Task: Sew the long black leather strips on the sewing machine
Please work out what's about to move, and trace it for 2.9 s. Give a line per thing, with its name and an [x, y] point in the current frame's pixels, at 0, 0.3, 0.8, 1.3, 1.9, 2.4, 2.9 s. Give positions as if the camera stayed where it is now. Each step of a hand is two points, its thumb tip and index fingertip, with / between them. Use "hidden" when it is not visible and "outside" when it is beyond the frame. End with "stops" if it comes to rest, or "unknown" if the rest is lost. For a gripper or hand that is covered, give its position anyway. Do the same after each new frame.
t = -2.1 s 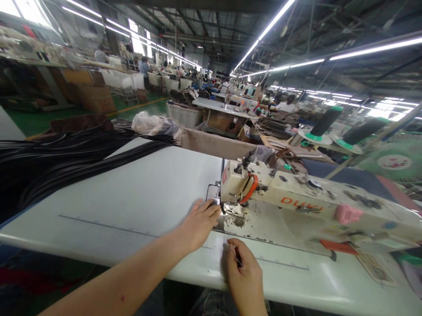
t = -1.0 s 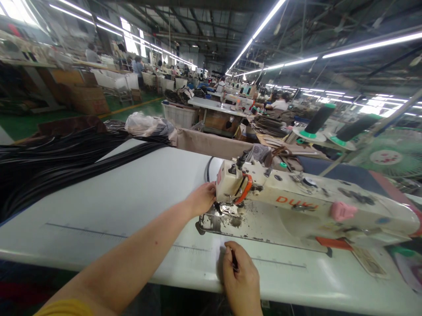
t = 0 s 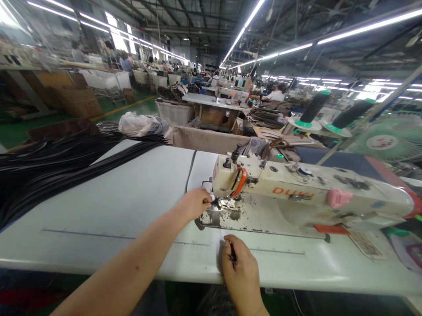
long black leather strip: [189, 175] [190, 184] [189, 198] [171, 215] [172, 207] [173, 202] [172, 202]
small dark thread snips: [233, 254] [232, 253] [233, 253] [254, 281] outside outside hidden
left hand: [208, 203]/[210, 204] [213, 215]/[214, 214] [211, 232]/[217, 219] [216, 240]/[222, 232] [220, 241]/[217, 233] [215, 237]/[215, 224] [213, 235]/[214, 222]
right hand: [228, 243]/[224, 238] [228, 244]/[224, 239] [230, 244]/[224, 241] [242, 263]/[234, 263] outside outside unknown

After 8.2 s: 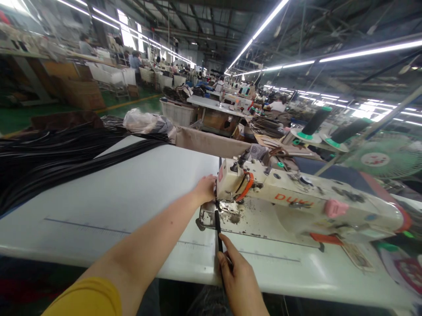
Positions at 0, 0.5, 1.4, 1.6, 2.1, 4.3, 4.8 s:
long black leather strip: hidden hidden [211, 170] [203, 171] [181, 180] hidden hidden
long black leather strip: [220, 239] [218, 228] [217, 215] [216, 213] [216, 214] hidden hidden
small dark thread snips: [228, 259] [227, 249] [227, 241] [227, 243] [200, 229] hidden hidden
right hand: [221, 252]/[218, 235] [220, 242]/[218, 228] [222, 239]/[221, 224] [220, 237]/[217, 231] [199, 221]/[194, 229] unknown

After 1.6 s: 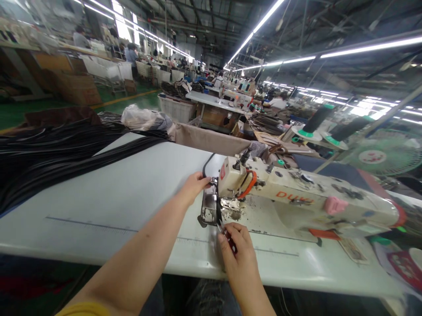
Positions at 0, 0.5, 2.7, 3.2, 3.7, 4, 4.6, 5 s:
long black leather strip: [204, 169] [183, 178] hidden hidden hidden hidden hidden hidden
long black leather strip: [218, 211] [219, 212] hidden hidden [219, 197] [219, 200] [219, 212] [219, 213]
small dark thread snips: [229, 239] [202, 225] hidden hidden hidden hidden [225, 244] [232, 241]
left hand: [212, 177]/[206, 181] [192, 194]/[187, 194] unknown
right hand: [222, 234]/[219, 228] [202, 219]/[197, 226] unknown

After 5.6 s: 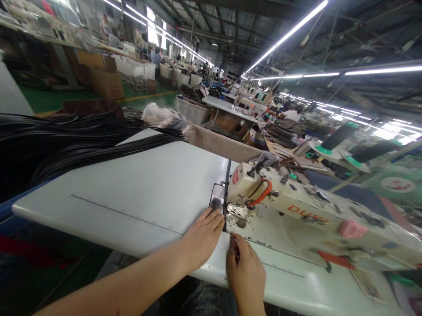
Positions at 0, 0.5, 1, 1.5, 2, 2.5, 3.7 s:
long black leather strip: [226, 189] [228, 176] [230, 172] [229, 170] [217, 169] [210, 171] [207, 183]
left hand: [219, 232]/[226, 221] [215, 222]/[225, 215] [212, 217]/[225, 211] [219, 200]/[224, 200] [225, 196]/[231, 192] [218, 203]/[219, 203] [223, 219]/[222, 218]
right hand: [235, 247]/[233, 234] [236, 250]/[233, 236] [236, 251]/[233, 236] [237, 251]/[233, 238] [237, 251]/[233, 238] [237, 252]/[233, 239] [236, 255]/[232, 241]

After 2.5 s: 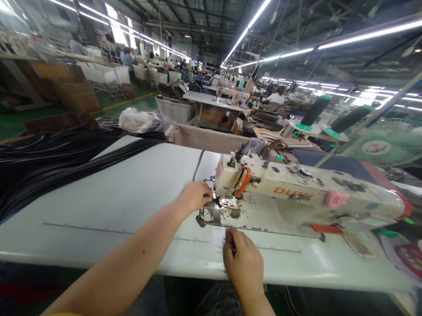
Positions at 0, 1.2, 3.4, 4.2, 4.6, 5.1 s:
long black leather strip: [197, 168] [196, 180] [173, 200] [210, 247] stops
small dark thread snips: [232, 243] [230, 245] hidden outside outside outside
left hand: [210, 198]/[212, 198] [217, 213]/[216, 212] [218, 234]/[218, 226] [218, 233]/[217, 223] [216, 232]/[216, 221] [215, 235]/[217, 224]

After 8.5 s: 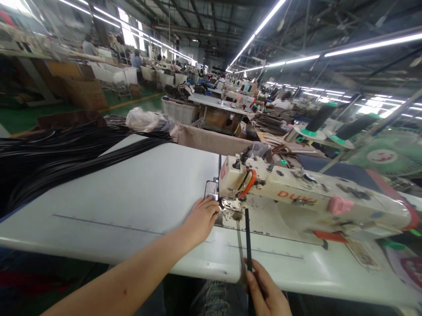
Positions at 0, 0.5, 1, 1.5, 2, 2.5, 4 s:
long black leather strip: [220, 169] [220, 165] [222, 166] [220, 165] [217, 167] [198, 167] [167, 182]
long black leather strip: [249, 246] [229, 242] [220, 237] [221, 228] [221, 221] [219, 209] [219, 194]
small dark thread snips: [259, 282] [239, 276] [232, 266] [232, 257] [232, 250] [228, 241] [221, 234]
left hand: [214, 214]/[221, 212] [219, 192]/[224, 183] [220, 191]/[224, 182] [217, 188]/[221, 188] [217, 181]/[216, 182] [206, 176]/[201, 181] [161, 212]/[161, 209]
right hand: [247, 273]/[244, 259] [230, 266]/[230, 243] [223, 256]/[222, 238] [223, 247]/[221, 233] [225, 243]/[225, 227] [220, 236]/[219, 231] [223, 233]/[222, 216]

